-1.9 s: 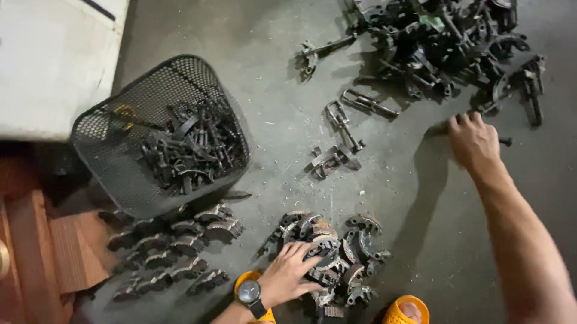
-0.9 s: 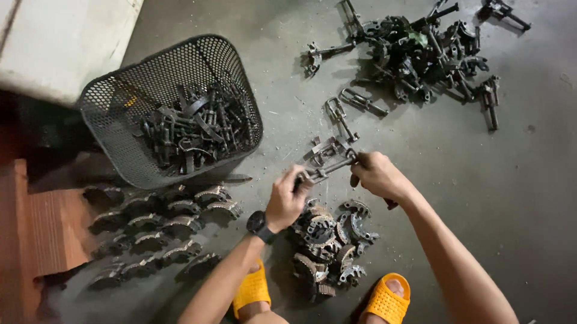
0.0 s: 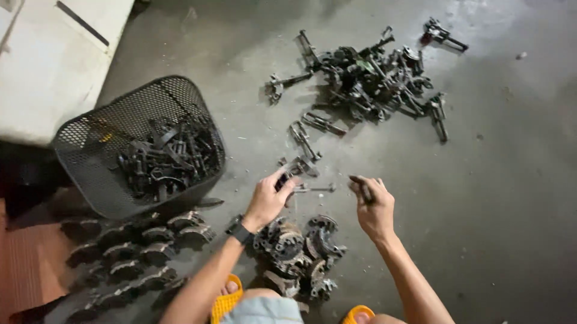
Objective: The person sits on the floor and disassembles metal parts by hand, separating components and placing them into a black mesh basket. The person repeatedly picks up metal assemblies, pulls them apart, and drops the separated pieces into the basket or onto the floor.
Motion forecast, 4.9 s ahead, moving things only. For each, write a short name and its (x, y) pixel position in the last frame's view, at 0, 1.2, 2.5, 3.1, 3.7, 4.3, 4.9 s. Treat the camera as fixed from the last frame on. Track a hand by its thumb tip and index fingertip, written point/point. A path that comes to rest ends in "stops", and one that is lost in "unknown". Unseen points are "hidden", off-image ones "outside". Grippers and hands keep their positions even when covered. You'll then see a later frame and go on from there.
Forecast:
dark metal clamp tool with T-handle: (363, 188) (354, 176) (348, 113) (362, 163) (335, 183) (325, 175) (310, 197)
metal loop clamp with long bolt: (311, 189) (306, 155) stops
curved metal brake shoe: (285, 180) (305, 141) (298, 228) hidden hidden hidden hidden
metal loop clamp with long bolt: hidden hidden hidden hidden (301, 179) (294, 172) (291, 197)
curved metal brake shoe: hidden hidden hidden (292, 190) (279, 194) (269, 180) (274, 189)
left hand: (294, 176)/(290, 184) (301, 147)/(297, 137) (306, 228)/(304, 210) (290, 171)/(301, 168) (289, 197)/(286, 180) (262, 155)/(275, 169) (286, 183)/(279, 185)
right hand: (355, 185)/(354, 177) (352, 180)/(348, 186) (346, 122)/(356, 121) (351, 147)/(347, 147) (323, 179)/(325, 186) (321, 173)/(326, 165) (299, 210)/(304, 194)

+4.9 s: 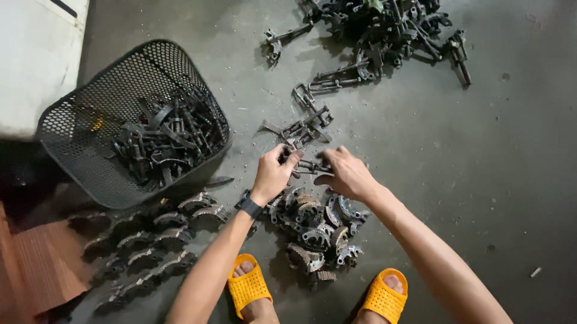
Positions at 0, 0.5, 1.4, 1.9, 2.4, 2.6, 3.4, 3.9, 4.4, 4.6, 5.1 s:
dark metal clamp tool with T-handle: (328, 165) (336, 191) (368, 152) (346, 129) (376, 155) (386, 155) (394, 164) (392, 162) stops
metal loop clamp with long bolt: (311, 122) (311, 122) (311, 122) (311, 122) (311, 122) (311, 122) (311, 122) (311, 122) (311, 122) (311, 122) (313, 143)
metal loop clamp with long bolt: (308, 167) (311, 182) (352, 110) stops
curved metal brake shoe: (288, 158) (290, 157) (309, 137) (301, 127) (309, 144) (315, 151) (375, 283) stops
metal loop clamp with long bolt: (305, 99) (305, 99) (305, 99) (305, 99) (305, 99) (305, 99) (305, 99) (295, 111) (191, 131) hidden hidden
left hand: (303, 152)/(294, 154) (301, 161)/(304, 159) (308, 121)/(310, 127) (294, 110)/(304, 112) (322, 152)/(309, 120) (322, 163)/(316, 138) (321, 145)/(318, 124) (297, 130)/(288, 121) (249, 127)/(241, 114) (289, 142)/(280, 129) (298, 134)/(299, 129)
right hand: (317, 179)/(322, 162) (324, 199)/(322, 193) (364, 159)/(369, 154) (337, 134)/(344, 134) (371, 158)/(378, 152) (375, 159)/(396, 151) (390, 155)/(402, 150) (388, 153)/(393, 156) (388, 154)/(403, 145) (392, 153)/(407, 139) (386, 154)/(390, 127)

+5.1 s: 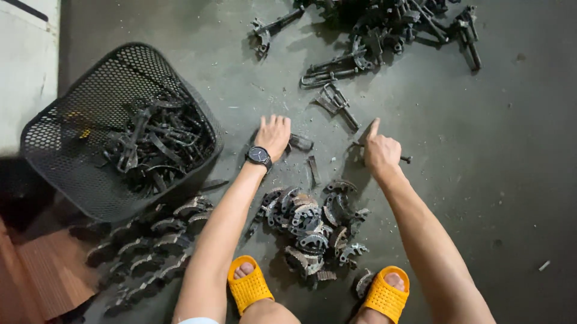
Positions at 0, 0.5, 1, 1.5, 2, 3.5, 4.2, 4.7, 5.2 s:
dark metal clamp tool with T-handle: (380, 151) (366, 121) (324, 102) (344, 122) (369, 143) (465, 24) (412, 20) (464, 41) (497, 42)
metal loop clamp with long bolt: (296, 141) (321, 183) (189, 140) hidden hidden hidden hidden hidden hidden
metal loop clamp with long bolt: (340, 106) (340, 106) (310, 84) hidden hidden hidden hidden hidden hidden
metal loop clamp with long bolt: (325, 80) (325, 80) (325, 80) (325, 80) (334, 87) hidden hidden hidden hidden
tangled heap of clamped brake shoes: (392, 20) (392, 20) (392, 20) (392, 20) (392, 20) (392, 20) (387, 20) (376, 54) (387, 69)
green leaf: outside outside outside outside outside outside (368, 6) (312, 47) (312, 47)
left hand: (282, 130)/(284, 124) (311, 175)/(312, 172) (189, 142)/(188, 132) (203, 136)/(190, 110) (325, 111)/(324, 84) (287, 157)/(293, 111) (285, 153)/(295, 119) (295, 170)/(278, 120) (288, 170)/(276, 121)
right hand: (377, 147)/(380, 117) (364, 120)/(371, 112) (309, 116)/(316, 124) (323, 131)/(337, 102) (361, 136)/(375, 116) (466, 31)/(459, 6) (409, 28)/(401, 0) (460, 42)/(458, 38) (496, 10)/(493, 17)

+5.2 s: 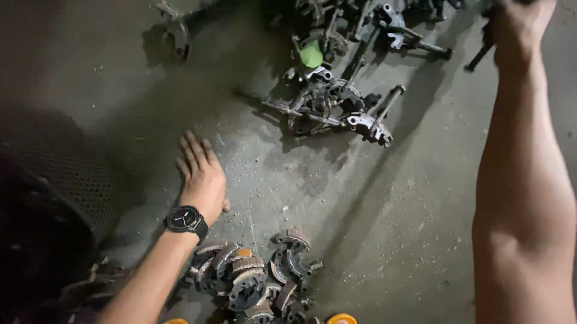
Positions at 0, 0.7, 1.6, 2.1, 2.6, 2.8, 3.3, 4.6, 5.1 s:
dark metal clamp tool with T-handle: (489, 38) (422, 55) outside outside outside (511, 64) (381, 256) (330, 222) (309, 225)
metal loop clamp with long bolt: hidden hidden hidden hidden hidden (479, 37) (324, 242) (293, 213) (269, 238)
brake shoe with orange lining: hidden hidden hidden hidden outside (470, 30) (294, 234) (256, 219) (237, 232)
tangled heap of clamped brake shoes: (352, 54) (324, 57) (327, 51) stops
left hand: (226, 204)/(202, 141) (229, 198)/(205, 137) (233, 198)/(206, 139) (216, 171)/(206, 147) (218, 162)/(208, 136) (215, 159)/(202, 133) (295, 270)/(271, 206) (250, 199)/(260, 209) (254, 234)/(241, 228)
right hand: outside/(492, 0) (415, 64)/(422, 60) outside unknown

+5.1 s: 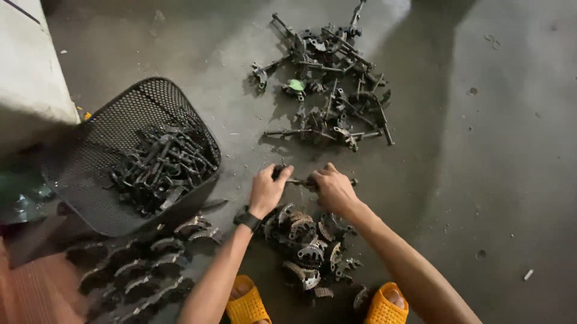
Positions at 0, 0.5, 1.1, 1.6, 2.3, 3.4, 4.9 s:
dark metal clamp tool with T-handle: (329, 183) (346, 170) (322, 145) (303, 141) (316, 127) (334, 140) (349, 153)
metal loop clamp with long bolt: (300, 182) (297, 160) (277, 129) stops
brake shoe with orange lining: (279, 172) (271, 162) (279, 152) (283, 143) (291, 141) (295, 132) (320, 285)
left hand: (290, 166)/(282, 176) (280, 157)/(272, 174) (271, 149)/(274, 161) (280, 142)/(282, 157) (287, 145)/(288, 156) (286, 143)/(290, 139) (267, 149)/(273, 156)
right hand: (319, 189)/(315, 173) (341, 147)/(333, 161) (323, 157)/(324, 162) (308, 153)/(315, 155) (317, 144)/(322, 149) (338, 145)/(336, 143) (341, 149)/(340, 152)

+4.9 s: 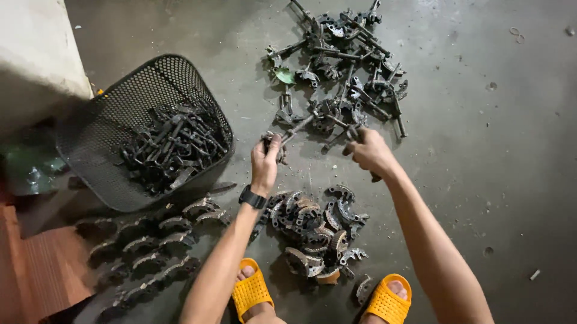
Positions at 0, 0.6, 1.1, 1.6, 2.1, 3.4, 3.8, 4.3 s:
dark metal clamp tool with T-handle: (359, 146) (343, 138) (349, 134) (348, 155) (356, 134) (344, 135) (361, 112) (362, 114)
brake shoe with bolt clamp: (281, 144) (296, 145) (300, 143) (303, 150) (286, 148) (303, 140) (313, 146) (314, 144)
left hand: (277, 139)/(283, 146) (294, 145)/(289, 137) (294, 131)/(297, 139) (304, 140)/(289, 138) (286, 157)/(273, 159) (301, 139)/(304, 149) (319, 148)/(316, 150) (320, 147)/(317, 153)
right hand: (351, 141)/(350, 144) (336, 143)/(331, 144) (352, 141)/(349, 132) (332, 155)/(330, 139) (354, 131)/(351, 145) (337, 136)/(342, 140) (346, 108)/(342, 100) (350, 113)/(349, 104)

